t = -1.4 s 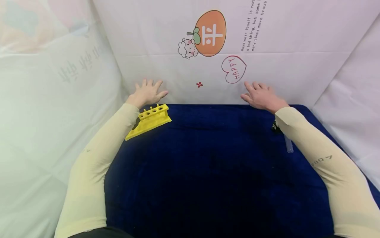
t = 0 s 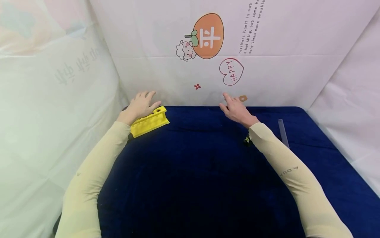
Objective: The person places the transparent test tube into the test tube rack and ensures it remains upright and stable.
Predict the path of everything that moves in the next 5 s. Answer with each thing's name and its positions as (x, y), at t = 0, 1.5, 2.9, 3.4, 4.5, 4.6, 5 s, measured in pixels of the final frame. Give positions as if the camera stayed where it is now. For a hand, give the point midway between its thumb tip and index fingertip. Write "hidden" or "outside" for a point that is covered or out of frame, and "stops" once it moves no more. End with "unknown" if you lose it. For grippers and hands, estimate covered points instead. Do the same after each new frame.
left hand: (162, 97) (148, 108) (134, 115) (131, 117) (127, 122) (127, 122) (128, 127)
right hand: (225, 99) (200, 109) (186, 114) (181, 116) (176, 116) stops

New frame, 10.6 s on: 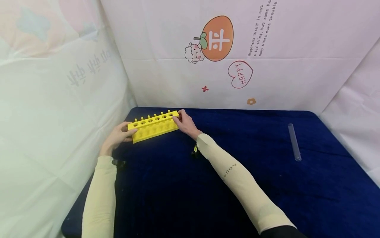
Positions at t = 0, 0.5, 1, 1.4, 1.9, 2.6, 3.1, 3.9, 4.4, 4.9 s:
yellow test tube rack: (154, 126) (155, 127) (157, 126) (159, 126) (160, 126) (163, 125) (165, 125) (168, 124) (171, 125) (172, 124)
left hand: (140, 127) (141, 127) (142, 126) (144, 127) (145, 126) (148, 124) (150, 124) (153, 123) (156, 123) (156, 123)
right hand: (178, 115) (180, 116) (182, 116) (183, 116) (185, 116) (187, 116) (189, 116) (193, 116) (195, 116) (197, 117)

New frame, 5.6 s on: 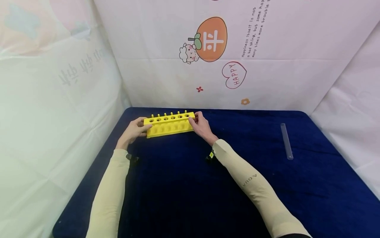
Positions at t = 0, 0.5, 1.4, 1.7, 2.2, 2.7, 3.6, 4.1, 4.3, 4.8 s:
yellow test tube rack: (170, 124) (172, 124) (174, 124) (176, 124) (178, 124) (181, 124) (184, 124) (186, 124) stops
left hand: (155, 122) (156, 122) (159, 121) (161, 120) (163, 120) (165, 120) (168, 120) (170, 120) stops
right hand: (195, 117) (197, 117) (199, 117) (202, 117) (204, 117) (206, 117) (209, 118) (211, 118) stops

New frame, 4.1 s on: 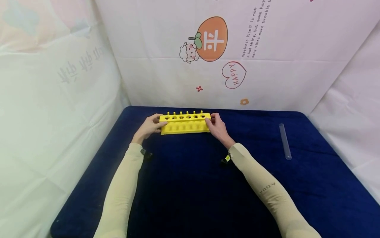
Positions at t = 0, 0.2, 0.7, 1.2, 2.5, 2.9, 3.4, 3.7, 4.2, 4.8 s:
yellow test tube rack: (185, 123) (185, 123) (187, 123) (189, 123) (193, 123) (195, 123) (197, 123) (198, 123) (200, 123) (202, 123)
left hand: (170, 119) (170, 119) (172, 119) (174, 119) (178, 118) (180, 118) (182, 118) (183, 118) (185, 118) (187, 118)
right hand: (211, 117) (211, 117) (213, 118) (215, 118) (220, 118) (221, 118) (222, 118) (224, 118) (226, 118) (228, 118)

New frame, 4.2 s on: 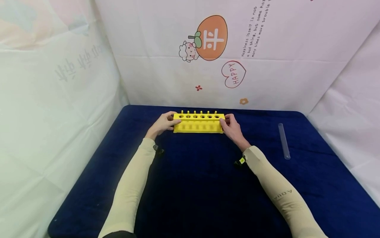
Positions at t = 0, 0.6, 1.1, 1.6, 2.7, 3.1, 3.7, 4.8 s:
yellow test tube rack: (199, 123) (201, 123) (203, 123) (204, 123) (208, 123) (209, 123) (212, 123) (216, 124)
left hand: (184, 117) (186, 117) (187, 117) (189, 117) (193, 117) (194, 117) (196, 117) (201, 117)
right hand: (225, 118) (228, 118) (229, 118) (231, 118) (235, 118) (237, 118) (238, 119) (243, 119)

